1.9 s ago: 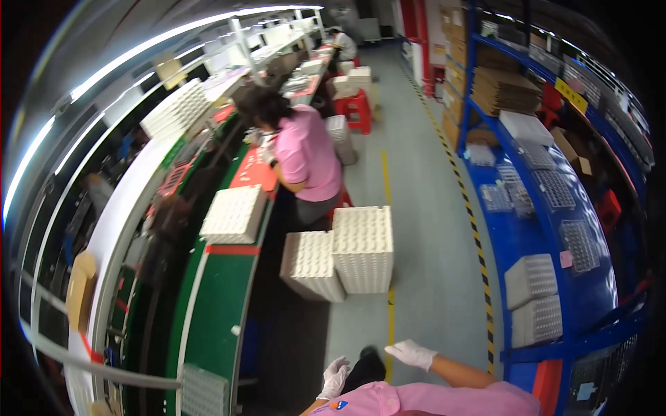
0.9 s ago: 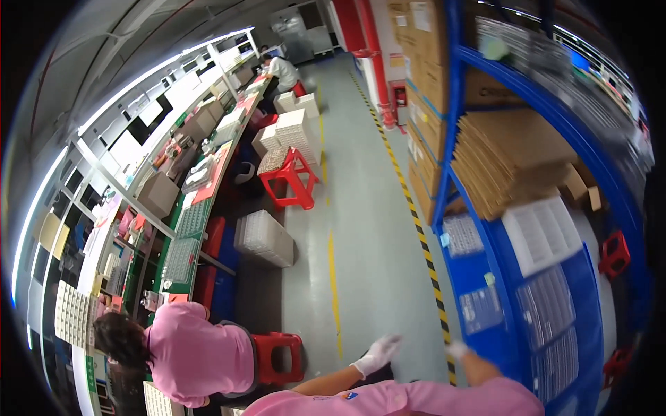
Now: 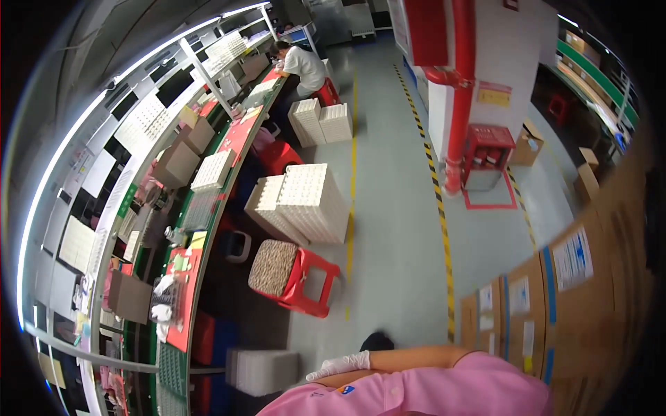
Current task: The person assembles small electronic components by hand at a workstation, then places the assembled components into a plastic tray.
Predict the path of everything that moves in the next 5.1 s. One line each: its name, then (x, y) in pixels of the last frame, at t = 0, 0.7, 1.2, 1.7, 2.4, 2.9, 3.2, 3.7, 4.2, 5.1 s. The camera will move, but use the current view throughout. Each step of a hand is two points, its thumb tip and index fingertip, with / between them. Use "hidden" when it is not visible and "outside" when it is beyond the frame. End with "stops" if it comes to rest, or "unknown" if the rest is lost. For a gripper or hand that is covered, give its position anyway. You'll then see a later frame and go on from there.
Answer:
left hand: (463, 378)/(470, 373) (393, 175)/(395, 178) (321, 178)/(322, 181) unknown
right hand: (310, 382)/(317, 392) (333, 162)/(333, 170) (330, 150)/(332, 151) (287, 146)/(286, 148) (269, 170)/(267, 176) (270, 167)/(266, 174) (276, 156)/(272, 162) (252, 118)/(252, 119) (237, 121)/(238, 123) (242, 125)/(241, 125)

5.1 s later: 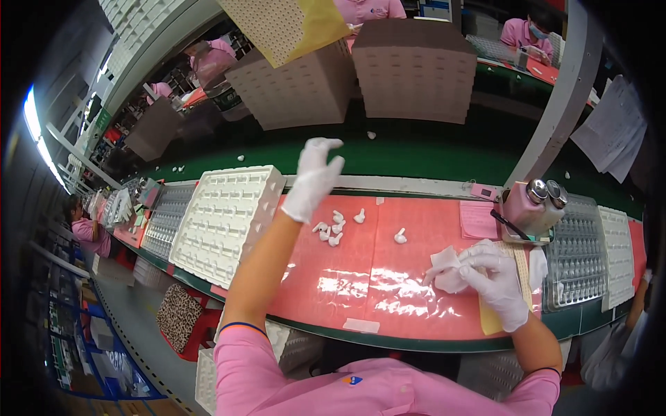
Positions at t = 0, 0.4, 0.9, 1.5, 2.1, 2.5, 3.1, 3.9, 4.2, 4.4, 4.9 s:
white wiping cloth: (446, 270) (447, 271) (465, 269) (544, 196) (413, 303) (400, 311) (397, 306) (402, 304) (411, 319) (397, 318) (399, 319)
white earbud: (371, 135) (382, 131) (390, 187) (396, 312) (390, 305) (386, 305) (388, 301) (391, 298) stops
left hand: (343, 161)/(342, 144) (372, 137)/(376, 131) (407, 197)/(414, 190) (389, 306)/(397, 293) (394, 311)/(400, 288) (394, 313)/(400, 284) (391, 309)/(397, 283) (395, 307)/(401, 288) (393, 306)/(400, 287) (393, 310)/(400, 290) (392, 313)/(399, 292)
right hand: (463, 273)/(461, 269) (462, 273)/(461, 267) (482, 258)/(479, 259) (553, 194)/(555, 188) (426, 308)/(419, 297) (406, 320)/(402, 312) (406, 310)/(399, 302) (406, 317)/(402, 306) (411, 315)/(411, 306) (401, 312)/(400, 303) (403, 307)/(408, 304)

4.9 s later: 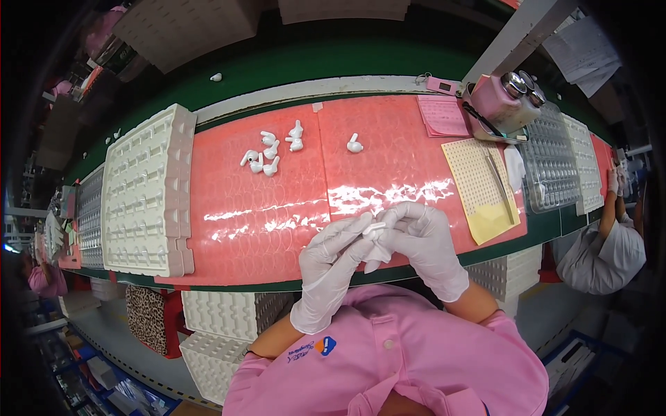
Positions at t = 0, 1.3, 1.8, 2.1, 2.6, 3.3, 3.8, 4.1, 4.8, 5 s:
white wiping cloth: (377, 250) (389, 230) (387, 232) (381, 248) (386, 253) (401, 229) (392, 236) (378, 244) (368, 243) (380, 241)
white earbud: (373, 228) (365, 233) (370, 232) (367, 237) (372, 241) (373, 231) (366, 231) (364, 240) (367, 224) (368, 220)
left hand: (366, 245)/(367, 216) (368, 245)/(363, 214) (368, 244)/(365, 219) (366, 247)/(364, 221) (369, 247)/(366, 222) (370, 243)/(370, 218) (360, 236)/(364, 217) (353, 233)/(367, 227) (355, 231)/(365, 221) (354, 225)/(363, 215)
right hand: (380, 236)/(384, 230) (385, 227)/(381, 219) (390, 236)/(386, 227) (382, 239)/(377, 230) (385, 241)/(378, 230) (398, 220)/(389, 215) (394, 224)/(385, 212) (378, 238)/(374, 224) (372, 246)/(372, 232) (379, 244)/(381, 231)

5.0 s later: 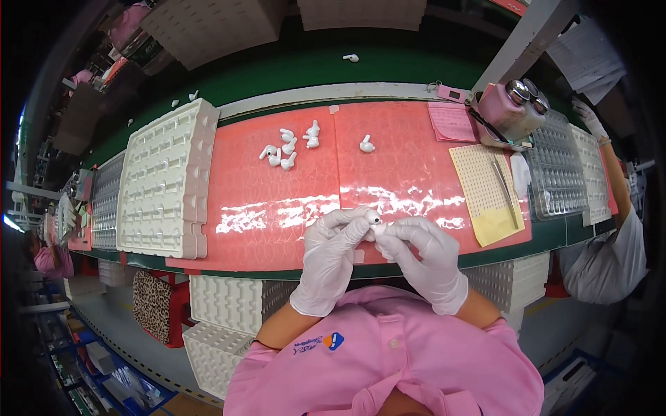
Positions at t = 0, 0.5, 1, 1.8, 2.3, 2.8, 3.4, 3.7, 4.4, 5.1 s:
white wiping cloth: (383, 239) (388, 245) (381, 239) (374, 248) (373, 247) (506, 148) (483, 129) (399, 213) (392, 211) (394, 214)
white earbud: (373, 218) (255, 189) hidden hidden hidden hidden hidden hidden hidden hidden
white earbud: (193, 96) (193, 96) (193, 96) (193, 96) (249, 90) (276, 178) (371, 224) (378, 229) stops
left hand: (359, 222)/(368, 214) (247, 200)/(245, 182) (124, 227)/(122, 226) (191, 87)/(173, 74) (251, 106)/(249, 96) (276, 194)/(275, 181) (368, 235)/(370, 215) (375, 234)/(371, 202) (369, 235)/(370, 205) (372, 232)/(374, 211)
right hand: (383, 242)/(385, 229) (387, 241)/(386, 235) (386, 235)/(382, 231) (381, 245)/(378, 243) (378, 251)/(376, 245) (498, 157)/(504, 144) (484, 139)/(483, 128) (392, 235)/(384, 225) (395, 231)/(389, 218) (385, 243)/(380, 230)

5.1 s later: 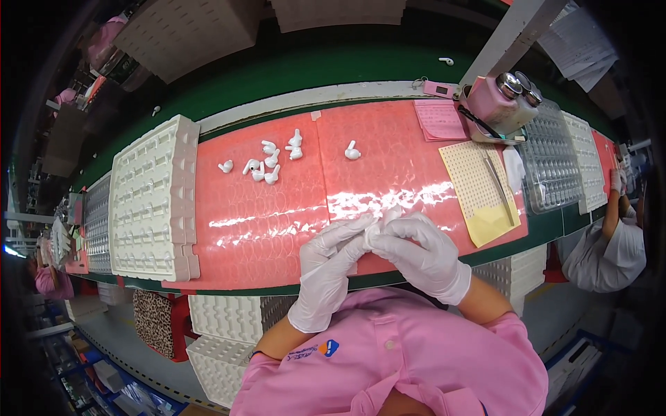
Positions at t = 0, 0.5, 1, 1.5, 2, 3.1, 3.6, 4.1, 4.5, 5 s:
white wiping cloth: (387, 220) (382, 244) (353, 248) (344, 250) (340, 256) (345, 260) (515, 84) (512, 82) (485, 98) (370, 220)
white earbud: (371, 231) (382, 226) hidden hidden hidden hidden (358, 225) (354, 225) hidden hidden
left hand: (365, 240)/(367, 217) (373, 247)/(375, 222) (350, 245)/(350, 218) (331, 249)/(330, 227) (327, 261)/(330, 242) (336, 266)/(340, 243) (336, 241)/(341, 217) (335, 244)/(340, 218) (328, 244)/(325, 216) (345, 241)/(338, 211)
right hand: (380, 250)/(374, 238) (383, 242)/(385, 237) (356, 238)/(360, 238) (342, 237)/(341, 229) (337, 248)/(340, 241) (344, 262)/(346, 252) (520, 80)/(516, 79) (521, 71)/(521, 74) (488, 105)/(490, 105) (368, 219)/(370, 216)

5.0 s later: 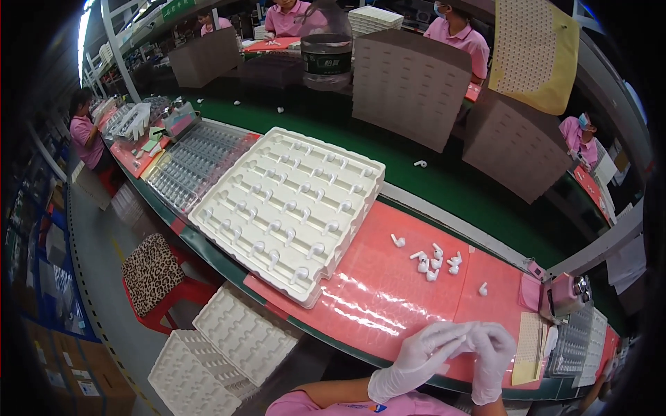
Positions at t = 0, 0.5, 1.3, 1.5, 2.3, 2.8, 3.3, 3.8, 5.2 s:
white wiping cloth: (473, 338) (462, 340) (453, 338) (453, 349) (476, 361) (474, 356) (487, 346) (474, 355) (473, 355)
white earbud: hidden hidden hidden (451, 341) (473, 348) (462, 349) stops
left hand: (456, 345)/(466, 323) (453, 347)/(470, 326) (444, 348)/(460, 332) (444, 348)/(456, 332) (463, 360)/(472, 344) (460, 359)/(466, 329) (461, 355)/(465, 333) (459, 354)/(462, 339) (463, 355)/(471, 334)
right hand: (472, 337)/(475, 335) (459, 344)/(467, 337) (455, 346)/(457, 340) (455, 346)/(455, 340) (479, 356)/(477, 351) (471, 360)/(473, 350) (480, 353)/(486, 343) (470, 358)/(474, 349) (475, 348)/(478, 344)

